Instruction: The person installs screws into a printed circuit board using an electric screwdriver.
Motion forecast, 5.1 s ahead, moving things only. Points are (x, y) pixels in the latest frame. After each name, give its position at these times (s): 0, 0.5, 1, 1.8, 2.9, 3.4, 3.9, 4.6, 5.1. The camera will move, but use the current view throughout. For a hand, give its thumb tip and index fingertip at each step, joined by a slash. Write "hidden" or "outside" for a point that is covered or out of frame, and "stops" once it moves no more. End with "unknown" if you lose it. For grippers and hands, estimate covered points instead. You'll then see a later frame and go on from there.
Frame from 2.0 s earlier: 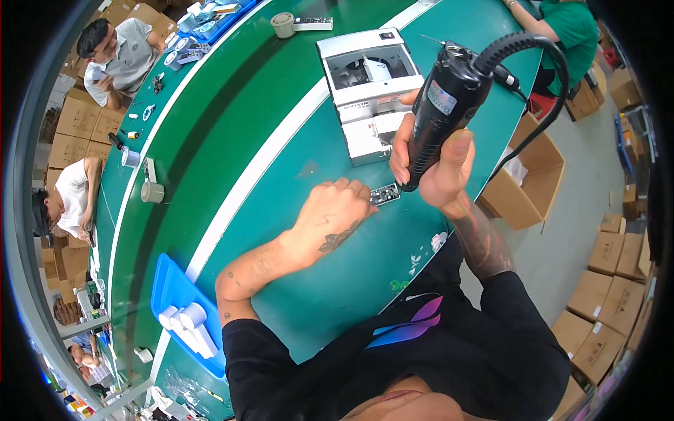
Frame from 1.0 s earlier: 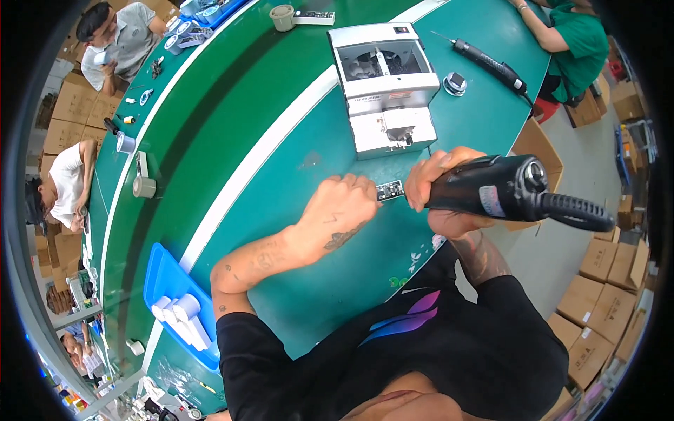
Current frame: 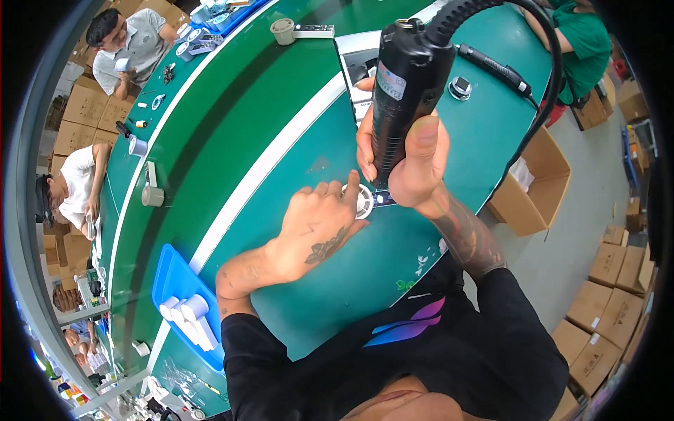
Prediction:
black corded electric screwdriver: (400, 100) (400, 104) (408, 150) (459, 99) (439, 152) (426, 182) (457, 116) (457, 117) (512, 112)
beige handheld fan housing with circuit board: (376, 199) (371, 197) (375, 204) (376, 200) (364, 204) (351, 202) (280, 159) (186, 143) (186, 143)
beige handheld fan housing with circuit board: (296, 32) (296, 32) (296, 32) (296, 32) (296, 32) (296, 32) (296, 32) (263, 63) (296, 169)
left hand: (359, 225)/(350, 178) (360, 226)/(349, 180) (363, 225)/(356, 181) (364, 223)/(359, 177) (362, 227)/(357, 179) (363, 228)/(359, 181) (257, 180)/(243, 166) (267, 71)/(263, 43) (284, 182)/(293, 160)
right hand: (442, 130)/(365, 82) (432, 132)/(362, 96) (427, 190)/(365, 128) (512, 127)/(412, 74) (468, 194)/(378, 139) (423, 216)/(374, 163) (490, 113)/(432, 102) (492, 110)/(435, 90) (565, 124)/(489, 68)

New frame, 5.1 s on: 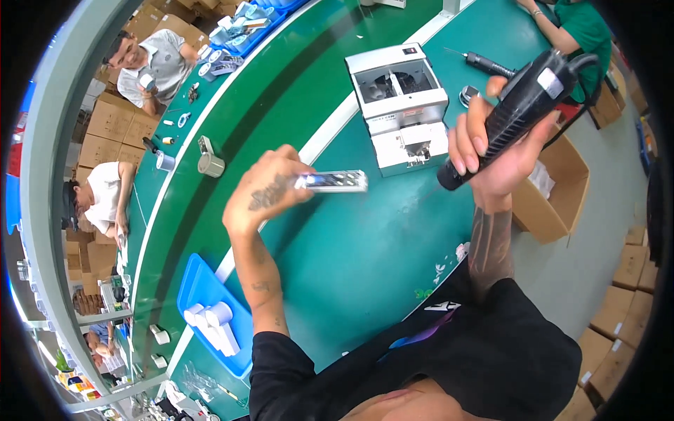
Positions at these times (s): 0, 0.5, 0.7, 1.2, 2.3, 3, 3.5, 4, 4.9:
black corded electric screwdriver: (511, 116) (442, 78) (471, 109) (460, 119) (439, 75) (470, 138) (469, 137) (485, 196) (458, 74)
beige handheld fan housing with circuit board: (314, 183) (383, 211) (381, 209) (383, 210) (382, 211) (382, 211) (382, 210) (382, 211) (391, 195)
left hand: (306, 196)/(314, 176) (375, 221)/(363, 214) (360, 218)/(359, 217) (362, 217)/(362, 216) (374, 222)/(363, 215) (360, 220)/(359, 219) (360, 221)/(359, 219) (359, 224)/(359, 222) (389, 218)/(381, 194)
right hand: (564, 120)/(484, 75) (473, 107)/(406, 67) (510, 135)/(431, 88) (496, 136)/(425, 107) (478, 92)/(405, 71) (513, 156)/(430, 124) (515, 156)/(435, 120) (522, 224)/(439, 162) (504, 105)/(409, 57)

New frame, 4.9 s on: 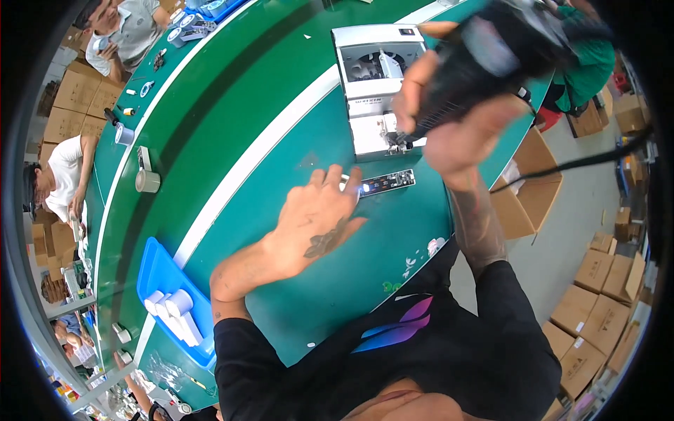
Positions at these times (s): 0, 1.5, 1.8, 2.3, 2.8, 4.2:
black corded electric screwdriver: (476, 68) (424, 121) (438, 56) (410, 108) (408, 137) (464, 104)
beige handheld fan housing with circuit board: (366, 186) (367, 192) (367, 193) (351, 195) (342, 195) (169, 121)
left hand: (360, 208)/(353, 181) (344, 213)/(337, 180) (344, 211)/(337, 171) (343, 213)/(332, 182) (346, 213)/(333, 185) (298, 16)/(306, 1)
right hand: (528, 117)/(415, 37) (446, 146)/(369, 109) (484, 85)/(399, 43) (470, 136)/(360, 94) (457, 175)/(353, 127) (505, 109)/(444, 63)

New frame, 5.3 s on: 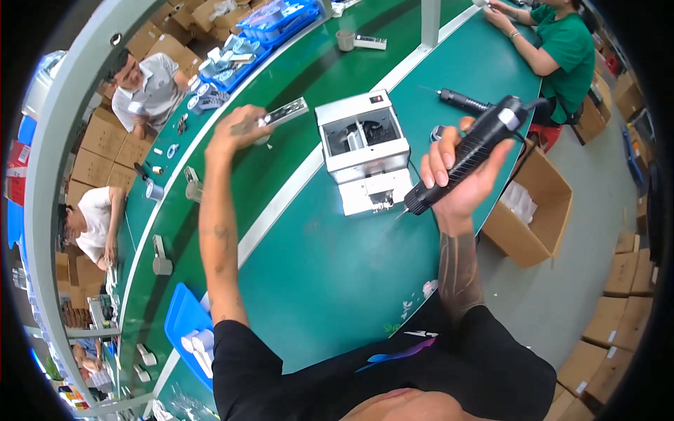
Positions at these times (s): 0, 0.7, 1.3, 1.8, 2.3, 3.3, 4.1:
black corded electric screwdriver: (469, 153) (410, 165) (421, 187) (422, 195) (439, 206) (423, 194) (358, 135)
beige handheld fan housing with circuit board: (269, 120) (353, 250) (363, 251) (365, 251) (360, 251) (365, 247) (356, 247)
left hand: (270, 130)/(264, 118) (357, 258)/(342, 246) (362, 262)/(349, 253) (363, 262)/(349, 252) (359, 260)/(345, 251) (367, 258)/(349, 253) (362, 266)/(345, 229)
right hand: (515, 147)/(463, 117) (418, 205)/(388, 137) (443, 211)/(400, 157) (441, 225)/(398, 168) (497, 244)/(413, 167) (442, 227)/(396, 173) (359, 177)/(345, 117)

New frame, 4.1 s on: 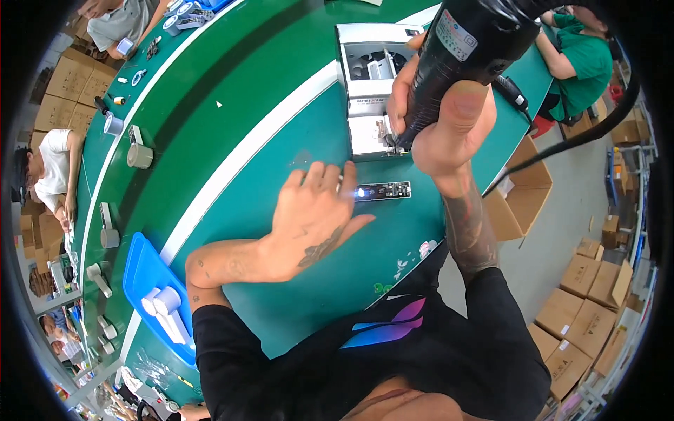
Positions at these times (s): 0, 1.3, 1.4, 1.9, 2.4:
black corded electric screwdriver: (455, 58) (422, 111) (417, 118) (535, 146) (464, 117)
left hand: (364, 216)/(352, 170) (344, 216)/(331, 173) (344, 216)/(332, 174) (350, 213)/(337, 179) (346, 212)/(337, 173)
right hand: (490, 106)/(413, 36) (448, 157)/(371, 98) (446, 166)/(369, 106) (587, 216)/(517, 84) (505, 165)/(413, 79)

